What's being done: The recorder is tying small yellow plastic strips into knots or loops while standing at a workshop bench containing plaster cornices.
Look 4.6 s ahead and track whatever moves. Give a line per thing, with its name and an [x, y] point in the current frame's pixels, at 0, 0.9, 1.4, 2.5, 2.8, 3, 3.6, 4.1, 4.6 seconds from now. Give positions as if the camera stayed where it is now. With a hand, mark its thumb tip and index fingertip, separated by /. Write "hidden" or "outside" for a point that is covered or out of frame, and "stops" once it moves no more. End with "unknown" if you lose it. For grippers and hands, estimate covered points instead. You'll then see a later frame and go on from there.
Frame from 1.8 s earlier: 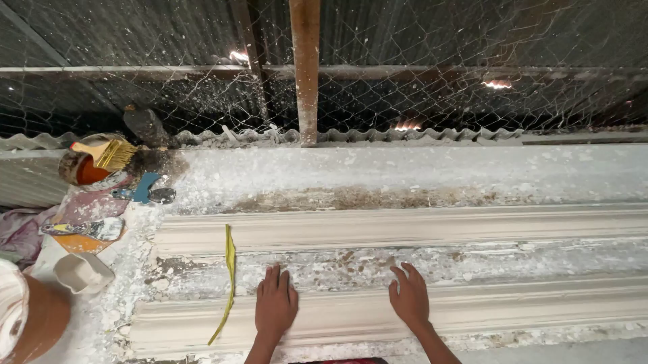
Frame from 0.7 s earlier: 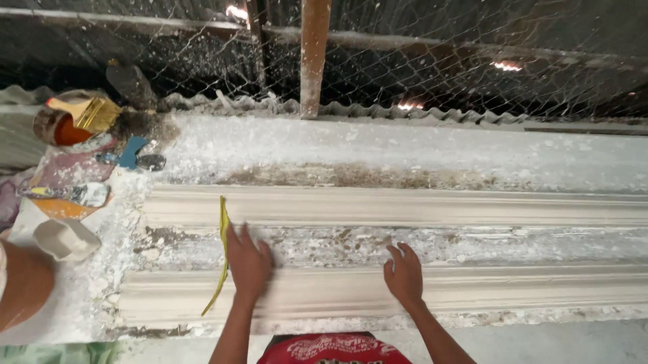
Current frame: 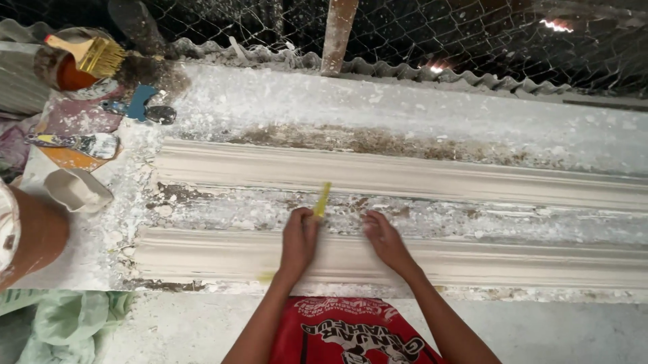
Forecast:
yellow plastic strip: [317, 214] [356, 264] [351, 257] [349, 232] [323, 243] [323, 247] [322, 245] [480, 185] [336, 245]
thin yellow plastic strip: hidden hidden hidden [286, 233] [259, 191] stops
left hand: [317, 220]/[314, 213] [340, 210]/[348, 209] [337, 213]/[340, 208] [267, 190]/[257, 173] [320, 210]/[320, 198] [319, 208]/[323, 205] [317, 207]/[317, 207] [246, 195]/[247, 194] [316, 204]/[322, 196]
right hand: [366, 229]/[366, 212] [351, 214]/[352, 207] [342, 211]/[343, 207] [361, 203]/[363, 198] [325, 206]/[328, 203] [327, 210]/[325, 204] [323, 208]/[322, 206] [561, 176]/[554, 175] [342, 206]/[342, 205]

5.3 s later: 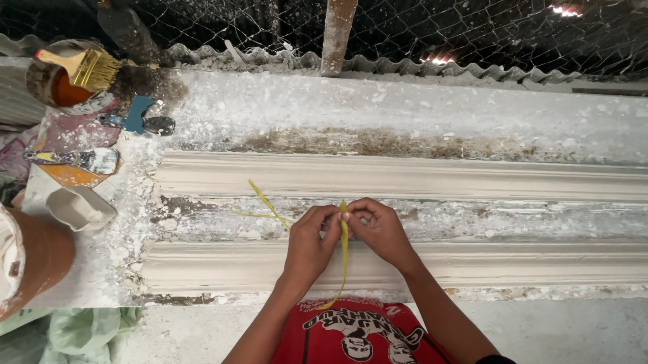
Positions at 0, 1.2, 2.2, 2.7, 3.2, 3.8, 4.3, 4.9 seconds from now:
yellow plastic strip: [345, 257] [457, 249] [399, 258] [428, 223] [455, 222] [470, 207] [476, 201] hidden
left hand: [339, 217]/[341, 213] [276, 188]/[278, 187] [371, 227]/[381, 231] [432, 231]/[435, 243] [444, 227]/[457, 211] [450, 215]/[449, 215] [461, 231]/[459, 230] [503, 265]/[492, 264]
right hand: [347, 216]/[345, 210] [510, 194]/[512, 205] [405, 214]/[396, 215] [432, 208]/[416, 209] [443, 217]/[435, 220] [472, 220]/[456, 215] [464, 209]/[452, 219] [459, 257]/[464, 262]

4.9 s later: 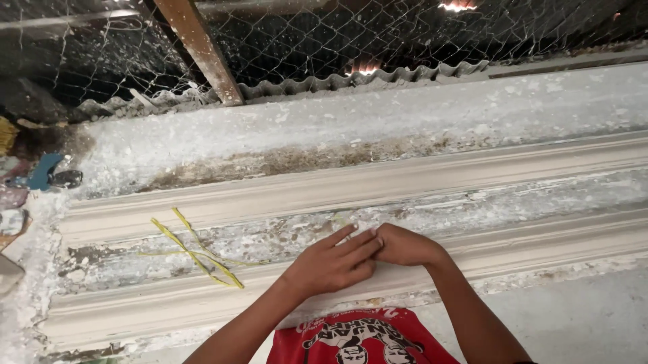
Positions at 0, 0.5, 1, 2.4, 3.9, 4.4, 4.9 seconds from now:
yellow plastic strip: hidden hidden [328, 256] [250, 254] [264, 243] [257, 238] [249, 237]
left hand: [371, 261]/[367, 262] [370, 286]/[368, 282] [319, 267]/[324, 264] [236, 261]/[245, 257] [256, 243]/[265, 246] [252, 249]/[249, 230] [230, 241]/[239, 243]
right hand: [371, 260]/[377, 265] [366, 278]/[365, 282] [329, 259]/[328, 260] [259, 258]/[258, 253] [272, 238]/[271, 240] [279, 222]/[277, 223] [261, 240]/[256, 241]

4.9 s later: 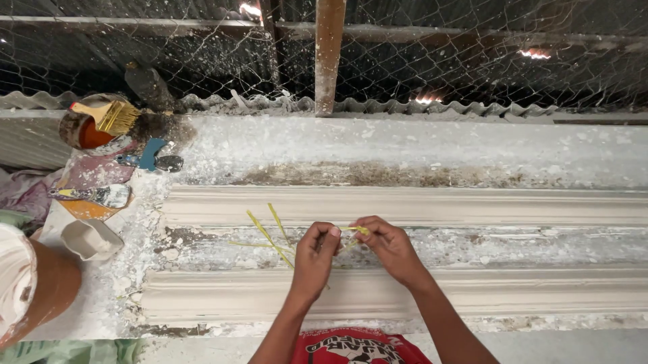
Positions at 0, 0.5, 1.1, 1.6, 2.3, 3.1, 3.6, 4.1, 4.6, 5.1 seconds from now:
yellow plastic strip: [351, 232] [347, 240] [346, 226] [341, 231] [333, 235] [363, 232] [365, 247] [395, 252] [353, 261] [340, 255]
left hand: [337, 233]/[341, 236] [336, 256]/[342, 257] [344, 250]/[359, 245] [314, 241]/[324, 249] [321, 234]/[318, 239] [369, 249]/[366, 251] [350, 232]/[340, 228] [404, 272]/[403, 274] [339, 250]/[333, 243] [316, 261]/[321, 259]
right hand: [361, 236]/[354, 237] [357, 243]/[349, 224] [366, 219]/[360, 218] [368, 220]/[371, 223] [347, 239]/[356, 237] [382, 222]/[384, 223] [389, 260]/[393, 254] [404, 234]/[404, 235] [380, 268]/[380, 267] [368, 233]/[371, 230]

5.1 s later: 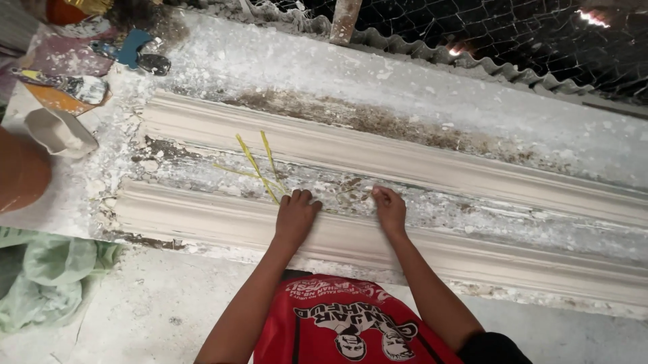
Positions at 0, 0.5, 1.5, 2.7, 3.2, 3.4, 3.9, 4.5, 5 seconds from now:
thin yellow plastic strip: [274, 170] [275, 176] [320, 198] [335, 185] [324, 199] [332, 186] [345, 178] [340, 193] [337, 197]
left hand: [314, 210]/[319, 209] [315, 207]/[315, 207] [314, 205]/[320, 204] [318, 190]/[317, 172] [305, 194]/[308, 197] [311, 195]/[316, 198] [333, 214]/[332, 216] [350, 241]/[348, 238] [328, 210]/[335, 215]
right hand: [372, 191]/[374, 188] [368, 207]/[373, 191] [348, 186]/[338, 184] [340, 184]/[330, 188] [358, 189]/[346, 182] [335, 206]/[332, 204] [336, 192]/[326, 194] [336, 238]/[343, 242] [334, 214]/[332, 214]

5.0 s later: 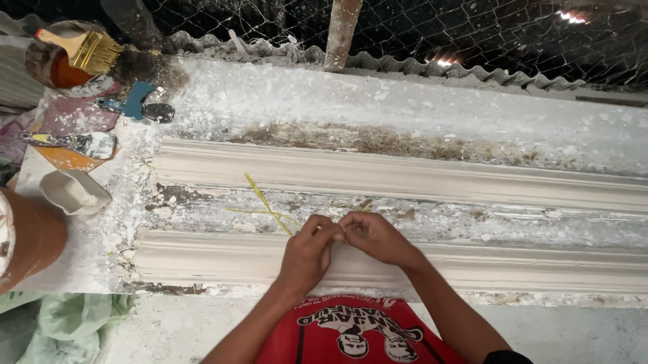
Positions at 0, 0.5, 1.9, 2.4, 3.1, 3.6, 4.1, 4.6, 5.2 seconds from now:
thin yellow plastic strip: [345, 222] [342, 227] [343, 211] [327, 229] [333, 223] [349, 206] [358, 222] [346, 209] [326, 210]
left hand: [334, 233]/[342, 237] [336, 212]/[344, 218] [336, 214]/[343, 216] [346, 211]/[347, 218] [347, 215]/[352, 208] [337, 219]/[342, 215] [338, 227]/[335, 240] [323, 212]/[331, 209] [321, 203]/[324, 199]
right hand: [341, 235]/[338, 235] [345, 222]/[348, 217] [345, 218]/[344, 214] [349, 210]/[346, 211] [356, 204]/[352, 204] [353, 211]/[364, 169] [390, 222]/[380, 222] [376, 204]/[369, 205] [341, 229]/[350, 232]

